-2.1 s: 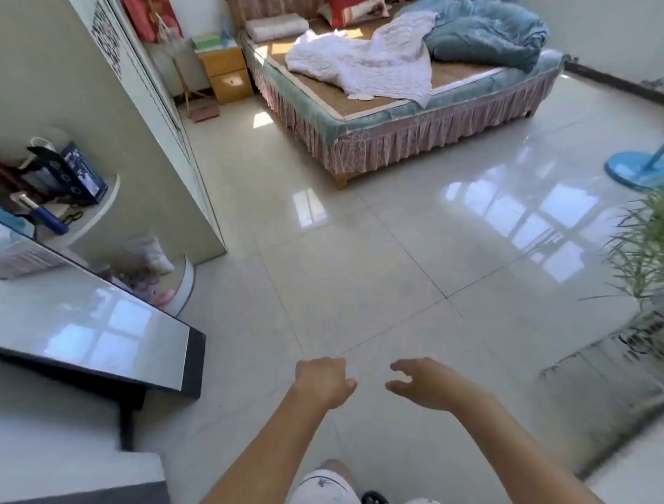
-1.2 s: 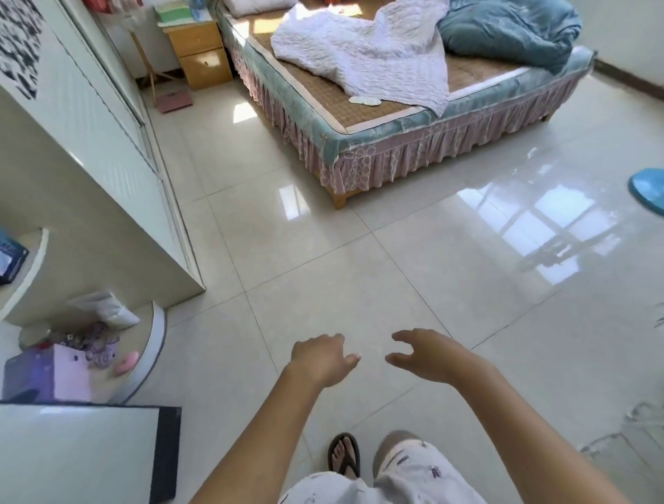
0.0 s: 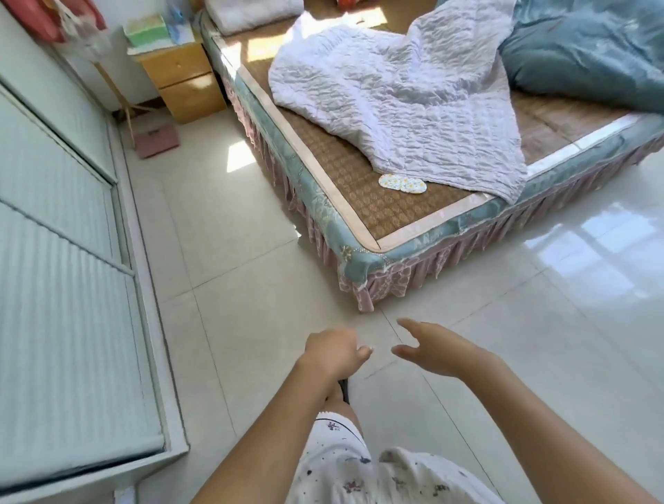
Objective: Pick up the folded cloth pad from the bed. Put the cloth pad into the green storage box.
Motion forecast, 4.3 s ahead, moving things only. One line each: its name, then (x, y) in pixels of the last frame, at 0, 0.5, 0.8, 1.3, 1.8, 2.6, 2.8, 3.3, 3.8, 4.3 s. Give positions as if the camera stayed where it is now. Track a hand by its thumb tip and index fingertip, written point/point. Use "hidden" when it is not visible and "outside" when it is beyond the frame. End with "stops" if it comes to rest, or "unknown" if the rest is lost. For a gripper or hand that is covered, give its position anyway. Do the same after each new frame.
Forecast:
floral patterned cloth pad: (403, 184) (403, 184) (403, 184) (406, 182) (404, 193) (356, 155) (315, 153) (217, 123) (170, 79) (134, 30)
left hand: (366, 335)/(349, 330) (371, 218)/(361, 221) (394, 186)/(385, 191) (391, 186)/(406, 171) (398, 194)/(403, 183) (350, 156)/(358, 153) (311, 151)/(321, 143) (199, 128)/(199, 132) (138, 72)/(146, 79) (129, 30)/(133, 30)
right hand: (390, 338)/(396, 310) (394, 216)/(396, 212) (417, 182)/(420, 182) (425, 178)/(424, 174) (425, 182)/(424, 181) (371, 147)/(365, 132) (324, 143)/(323, 140) (235, 113)/(241, 106) (182, 62)/(188, 71) (136, 19)/(143, 26)

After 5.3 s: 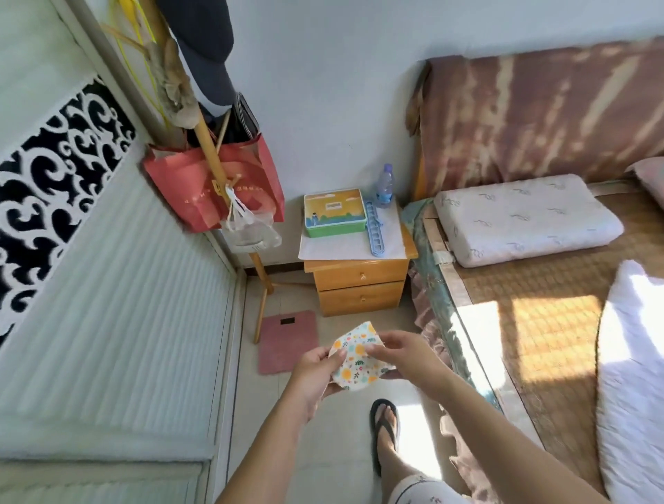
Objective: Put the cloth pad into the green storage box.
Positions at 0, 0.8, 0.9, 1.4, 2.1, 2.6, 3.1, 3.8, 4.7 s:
floral patterned cloth pad: (359, 356) (336, 218) (330, 217) (325, 239) (324, 245) stops
yellow illustrated box lid: (334, 208) (334, 208) (334, 208) (334, 208) (334, 207) (334, 209) (333, 207) (336, 209) (404, 228)
left hand: (345, 351)/(348, 351) (330, 218)/(328, 214) (323, 214)/(322, 210) (320, 234)/(319, 238) (309, 220)/(302, 221) (309, 219)/(306, 223) (308, 212)/(305, 215) (311, 222)/(307, 225) (377, 242)/(369, 238)
right hand: (364, 348)/(365, 341) (340, 209)/(340, 212) (343, 206)/(346, 212) (352, 218)/(357, 221) (362, 213)/(366, 217) (365, 214)/(368, 218) (364, 214)/(367, 218) (368, 209)/(366, 209) (437, 236)/(436, 240)

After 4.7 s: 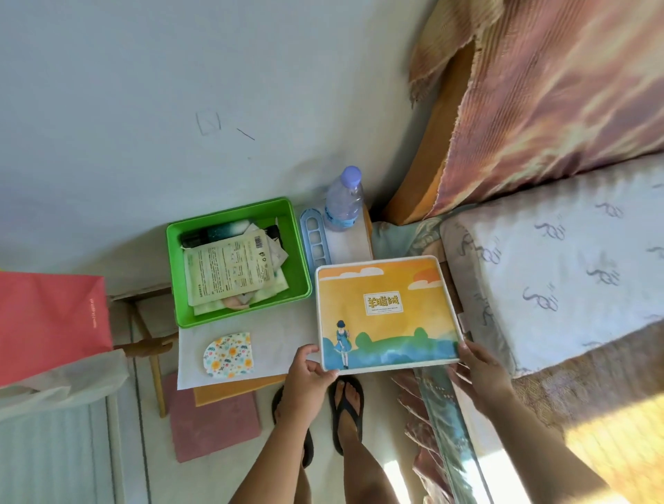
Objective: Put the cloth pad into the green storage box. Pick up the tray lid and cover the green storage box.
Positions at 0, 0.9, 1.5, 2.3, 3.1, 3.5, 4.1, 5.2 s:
floral patterned cloth pad: (228, 355) (228, 355) (244, 358) (235, 275) (239, 269) (239, 269) (239, 269) hidden
yellow illustrated box lid: (387, 314) (375, 302) (373, 302) (373, 302) (373, 302) (373, 303) (393, 313) (250, 291)
left hand: (336, 369)/(320, 348) (287, 364)/(282, 348) (226, 369)/(232, 331) (223, 281)/(220, 275) (295, 330)/(297, 325) (327, 323)/(319, 326) (339, 340)/(341, 345) (177, 316)/(187, 321)
right hand: (457, 346)/(451, 343) (404, 345)/(411, 338) (281, 357)/(288, 340) (290, 348)/(296, 326) (330, 353)/(331, 339) (363, 352)/(356, 320) (395, 339)/(396, 303) (303, 291)/(320, 265)

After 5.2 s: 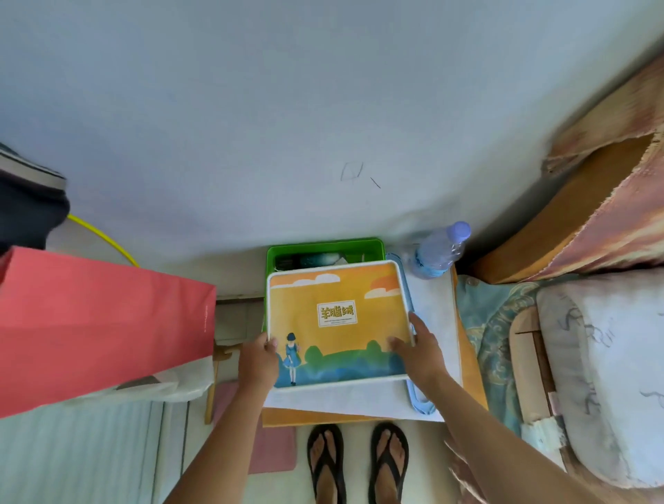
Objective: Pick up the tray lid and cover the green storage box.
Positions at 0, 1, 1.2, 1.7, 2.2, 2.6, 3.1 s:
yellow illustrated box lid: (338, 324) (325, 295) stops
left hand: (269, 335)/(274, 340) (261, 311)/(254, 288) (263, 315)/(256, 291) (269, 306)/(260, 292) (300, 280)/(286, 256) (303, 281)/(287, 258) (289, 278)/(270, 254)
right hand: (391, 335)/(408, 310) (388, 304)/(396, 293) (391, 314)/(398, 289) (394, 303)/(401, 289) (353, 275)/(376, 253) (351, 280)/(371, 259) (355, 278)/(372, 250)

